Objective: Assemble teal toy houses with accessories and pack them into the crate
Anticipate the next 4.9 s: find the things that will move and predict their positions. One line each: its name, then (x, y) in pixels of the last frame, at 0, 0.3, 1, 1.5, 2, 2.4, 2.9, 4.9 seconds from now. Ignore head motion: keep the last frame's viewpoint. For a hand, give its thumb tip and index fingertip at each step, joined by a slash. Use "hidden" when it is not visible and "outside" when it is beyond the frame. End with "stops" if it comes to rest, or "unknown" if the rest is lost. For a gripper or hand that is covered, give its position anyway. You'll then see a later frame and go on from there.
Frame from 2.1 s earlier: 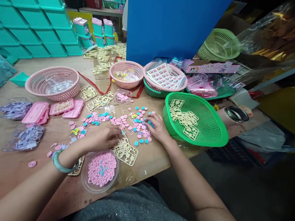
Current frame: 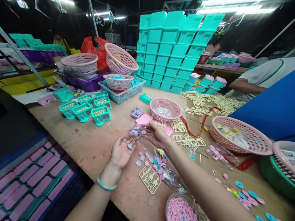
clear plastic tray: (135, 131) (135, 131) (135, 131) (133, 134) (134, 135) (129, 129) (129, 130) (119, 115)
left hand: (125, 136)/(131, 135) (130, 141)/(136, 139) (130, 131)/(128, 132) (124, 132)/(127, 129) (130, 139)/(130, 127) (128, 135)/(124, 128) (128, 136)/(124, 128) unknown
right hand: (148, 120)/(142, 126) (153, 126)/(145, 131) (144, 117)/(142, 118) (139, 133)/(136, 126) (142, 137)/(140, 130) (145, 133)/(140, 123) (150, 128)/(146, 123) (127, 120)/(114, 116)

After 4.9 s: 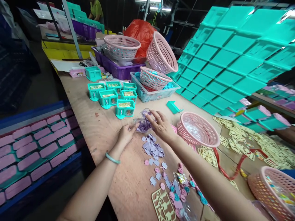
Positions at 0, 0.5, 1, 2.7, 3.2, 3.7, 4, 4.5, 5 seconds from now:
clear plastic tray: (147, 114) (147, 111) (157, 117) hidden hidden hidden (129, 164) stops
clear tray of purple pieces: hidden (141, 124) (141, 123) (141, 123) (141, 123) (141, 123) (141, 123) (141, 123) (149, 118)
right hand: (153, 124)/(144, 114) (154, 121)/(143, 113) (154, 122)/(164, 110) (147, 141)/(142, 133) (164, 127)/(161, 129) (183, 54)/(176, 59) (164, 122)/(163, 124) (142, 144)/(142, 135) (153, 118)/(155, 121)

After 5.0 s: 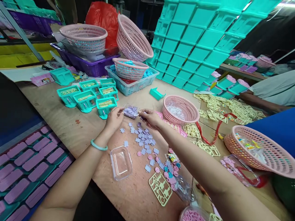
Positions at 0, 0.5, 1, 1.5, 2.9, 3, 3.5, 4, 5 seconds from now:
left hand: (123, 113)/(126, 109) (123, 116)/(126, 112) (138, 137)/(142, 131) (141, 118)/(141, 115) (137, 144)/(143, 136) (139, 141)/(143, 135) (135, 112)/(136, 110) (130, 144)/(136, 134) (132, 106)/(131, 106)
right hand: (135, 111)/(139, 114) (146, 118)/(144, 119) (149, 139)/(142, 130) (143, 121)/(142, 118) (147, 146)/(143, 137) (147, 143)/(143, 139) (141, 113)/(139, 111) (144, 138)/(134, 133) (134, 109)/(133, 106)

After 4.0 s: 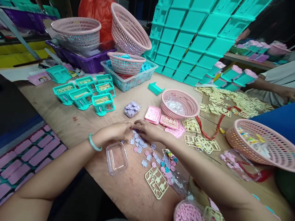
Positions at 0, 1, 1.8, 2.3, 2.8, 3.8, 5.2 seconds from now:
left hand: (127, 141)/(133, 130) (128, 102)/(128, 103) (122, 142)/(125, 133) (125, 131)/(123, 130) (130, 106)/(131, 106) (132, 142)/(135, 139) (131, 114)/(132, 114)
right hand: (141, 134)/(131, 129) (131, 105)/(130, 102) (146, 139)/(139, 135) (137, 135)/(137, 134) (137, 104)/(136, 104) (146, 144)/(142, 140) (142, 138)/(136, 136)

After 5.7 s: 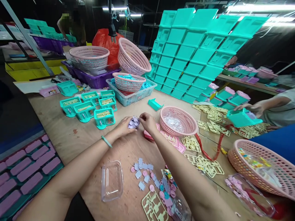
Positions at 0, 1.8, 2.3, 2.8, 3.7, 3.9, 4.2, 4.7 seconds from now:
teal toy house: (243, 118) (249, 112) (162, 175) (141, 219) outside (133, 218) (131, 203) (139, 214)
cream accessory frames with sticker sheet: hidden (243, 116) (159, 183) outside outside (171, 217) (206, 180) (196, 211)
right hand: (140, 120)/(140, 120) (281, 115)/(265, 109) outside/(194, 201) outside outside outside/(183, 206) (209, 184)/(219, 180) (205, 217)/(204, 198)

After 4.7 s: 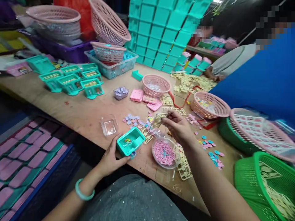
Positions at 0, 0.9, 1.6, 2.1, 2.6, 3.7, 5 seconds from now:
teal toy house: (130, 142) (127, 132) stops
cream accessory frames with sticker sheet: (159, 119) (146, 161) (138, 152) (132, 151) (135, 148) (217, 157) (167, 131)
left hand: (129, 155)/(121, 134) (151, 157)/(154, 153) (136, 160)/(141, 138) (127, 156)/(135, 140) (132, 145)/(135, 131) (220, 157)/(226, 158) (169, 120)/(166, 120)
right hand: (163, 118)/(164, 112) (169, 132)/(166, 128) (150, 132)/(149, 133) (147, 136)/(150, 126) (145, 129)/(147, 125) (284, 183)/(275, 172) (174, 130)/(166, 125)

